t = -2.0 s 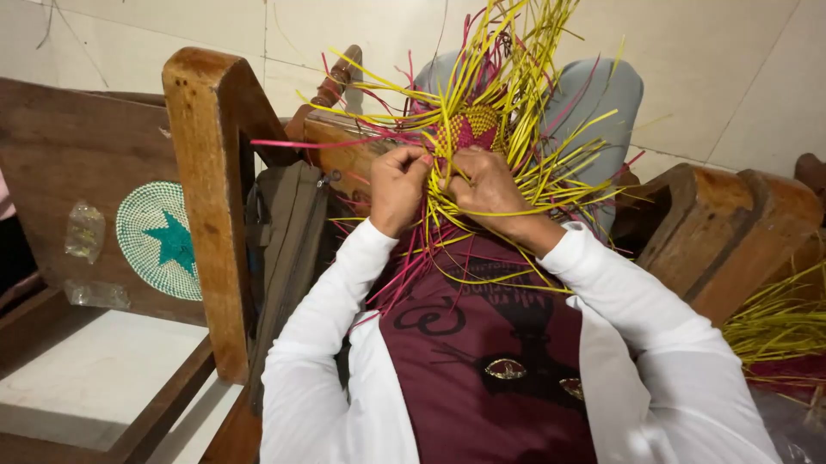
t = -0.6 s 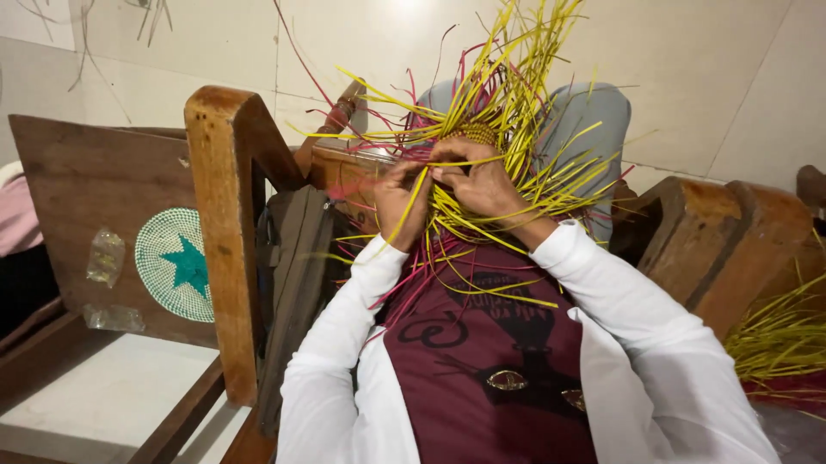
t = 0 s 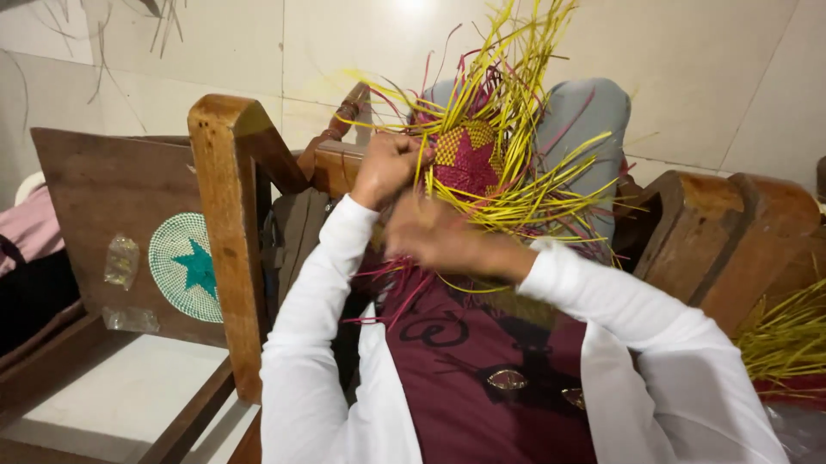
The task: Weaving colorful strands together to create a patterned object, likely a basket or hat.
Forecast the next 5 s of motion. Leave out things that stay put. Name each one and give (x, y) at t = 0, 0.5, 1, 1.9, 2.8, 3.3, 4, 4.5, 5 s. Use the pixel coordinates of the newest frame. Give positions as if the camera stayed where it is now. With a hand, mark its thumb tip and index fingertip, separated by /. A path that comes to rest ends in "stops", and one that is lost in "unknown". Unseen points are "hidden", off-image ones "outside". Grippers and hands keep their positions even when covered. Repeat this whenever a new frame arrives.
left hand: (430, 153)/(426, 159) (418, 157)/(425, 161) (419, 164)/(427, 158) (424, 164)/(431, 161) (428, 159)/(430, 162) (429, 166)/(430, 163) (431, 173)/(427, 165) (435, 157)/(429, 162) (421, 162)/(430, 159)
right hand: (394, 243)/(375, 244) (434, 179)/(425, 161) (424, 163)/(422, 148) (430, 158)/(427, 152) (425, 180)/(425, 177) (433, 224)/(413, 236) (435, 174)/(430, 163) (380, 234)/(384, 237) (433, 174)/(429, 158)

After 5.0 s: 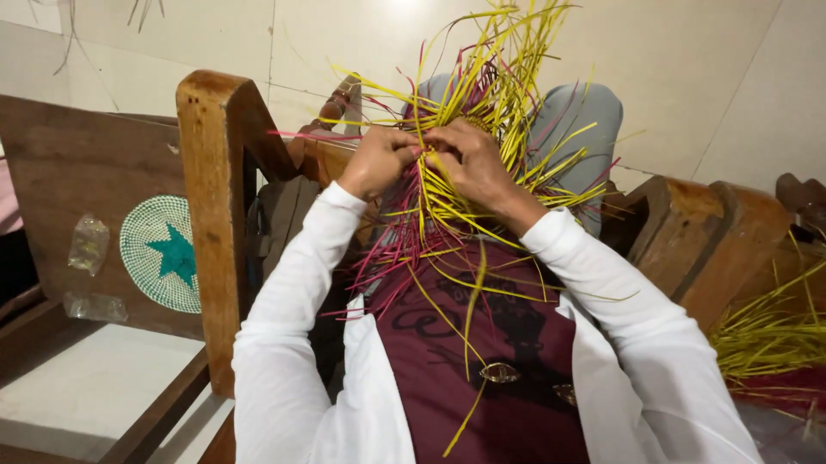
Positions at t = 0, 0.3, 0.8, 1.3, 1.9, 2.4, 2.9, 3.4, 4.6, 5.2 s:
left hand: (416, 148)/(425, 145) (420, 152)/(428, 150) (432, 157)/(429, 153) (428, 151)/(422, 149) (427, 149)/(426, 129) (427, 148)/(419, 145) (417, 144)/(423, 138) (420, 142)/(423, 150) (415, 149)/(418, 149) (423, 155)/(427, 148)
right hand: (429, 159)/(427, 142) (434, 147)/(431, 144) (430, 133)/(425, 133) (439, 138)/(425, 137) (428, 150)/(426, 145) (357, 262)/(359, 271) (427, 137)/(429, 132) (436, 155)/(428, 160) (436, 152)/(424, 142) (421, 141)/(416, 143)

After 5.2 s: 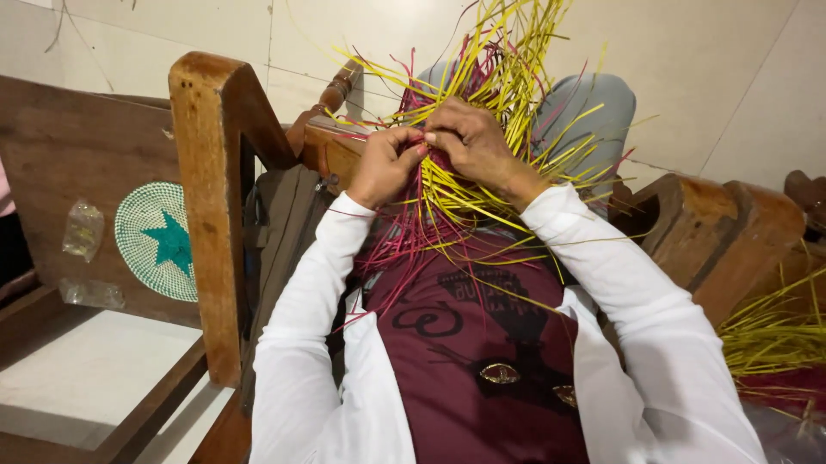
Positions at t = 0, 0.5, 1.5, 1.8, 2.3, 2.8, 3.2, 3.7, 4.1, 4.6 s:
left hand: (427, 146)/(432, 139) (424, 142)/(431, 141) (379, 167)/(367, 173) (335, 181)/(330, 143) (435, 151)/(441, 143) (433, 146)/(406, 123) (432, 146)/(408, 125) stops
right hand: (426, 133)/(421, 134) (428, 127)/(428, 129) (444, 135)/(419, 142) (441, 207)/(431, 171) (447, 199)/(437, 171) stops

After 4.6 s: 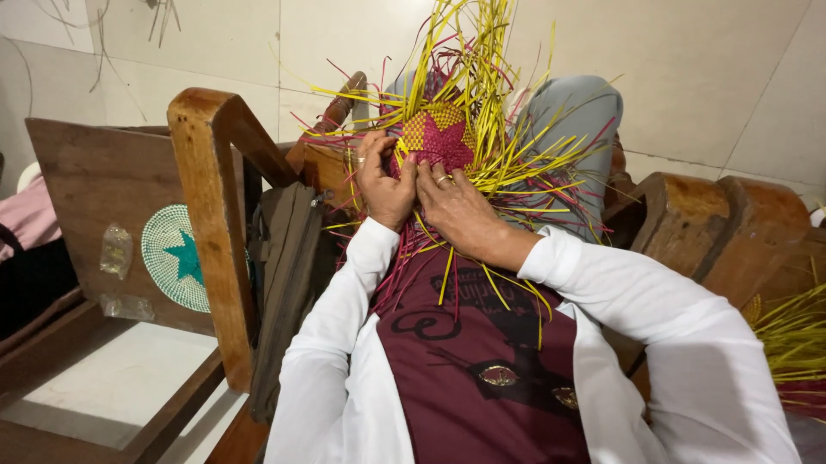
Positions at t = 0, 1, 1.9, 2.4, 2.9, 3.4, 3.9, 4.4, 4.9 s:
yellow and magenta woven straw piece: (436, 142) (427, 138) (440, 129) (424, 119) (402, 139) (405, 139) (407, 144) (407, 142) (399, 151)
left hand: (414, 155)/(393, 139) (388, 210)/(371, 160) (354, 160)/(351, 140) (449, 170)/(442, 142) (430, 203)/(420, 176) (421, 202)/(413, 177) (421, 200)/(404, 160) (427, 199)/(404, 149) (422, 199)/(396, 155)
right hand: (435, 203)/(418, 177) (447, 183)/(419, 147) (418, 214)/(427, 213) (422, 221)/(420, 205) (417, 155)/(411, 145) (406, 153)/(419, 136) (405, 143)/(421, 133) (403, 132)/(421, 131) (416, 152)/(427, 139)

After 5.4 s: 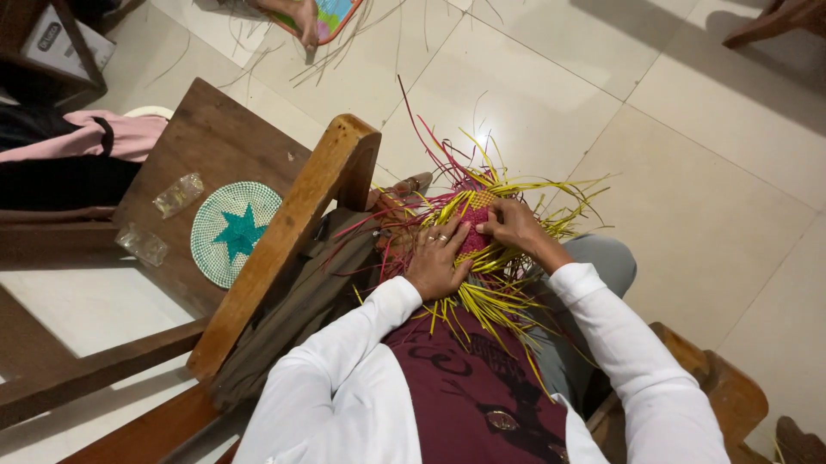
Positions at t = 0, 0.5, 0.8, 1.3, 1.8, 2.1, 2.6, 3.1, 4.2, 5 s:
yellow and magenta woven straw piece: (472, 227) (474, 224) (479, 226) (479, 222) (482, 224) (480, 225) (474, 220) (474, 223) (498, 228) (510, 215)
left hand: (471, 264)/(468, 225) (471, 258)/(473, 224) (475, 267)/(475, 230) (454, 267)/(468, 230) (443, 267)/(466, 235) (443, 267)/(466, 237) (452, 247)/(440, 207) (428, 242)/(432, 240) (475, 251)/(468, 253) (497, 209)/(504, 212)
right hand: (480, 229)/(490, 225) (485, 215)/(492, 223) (479, 215)/(496, 225) (501, 255)/(506, 236) (500, 225)/(494, 194) (493, 243)/(480, 228) (481, 233)/(477, 202) (466, 235)/(473, 229) (458, 205)/(472, 188) (490, 248)/(497, 214)

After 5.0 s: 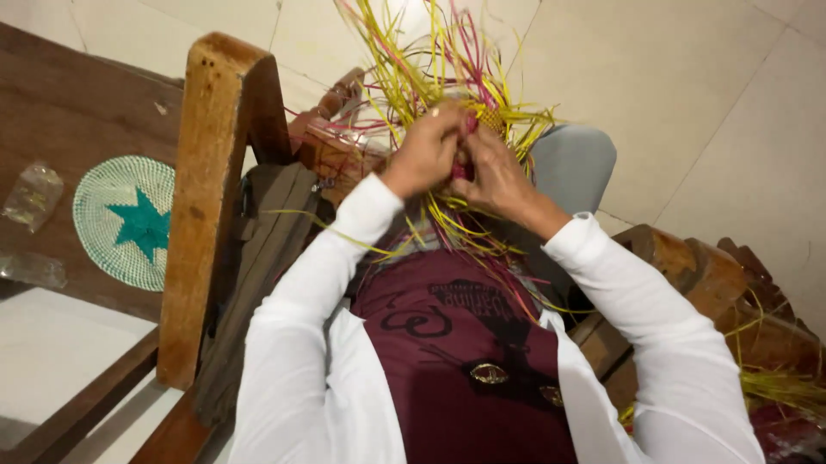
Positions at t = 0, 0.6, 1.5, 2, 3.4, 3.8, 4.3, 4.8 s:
left hand: (450, 134)/(460, 138) (406, 161)/(410, 154) (413, 178)/(416, 165) (419, 168)/(422, 166) (430, 184)/(444, 150) (406, 186)/(413, 180) (411, 172)/(417, 162) (412, 172)/(420, 167)
right hand: (450, 180)/(451, 136) (425, 197)/(436, 179) (444, 180)/(432, 174) (433, 187)/(435, 177) (427, 195)/(430, 173) (431, 176)/(429, 171) (430, 176)/(425, 172) (423, 172)/(419, 175)

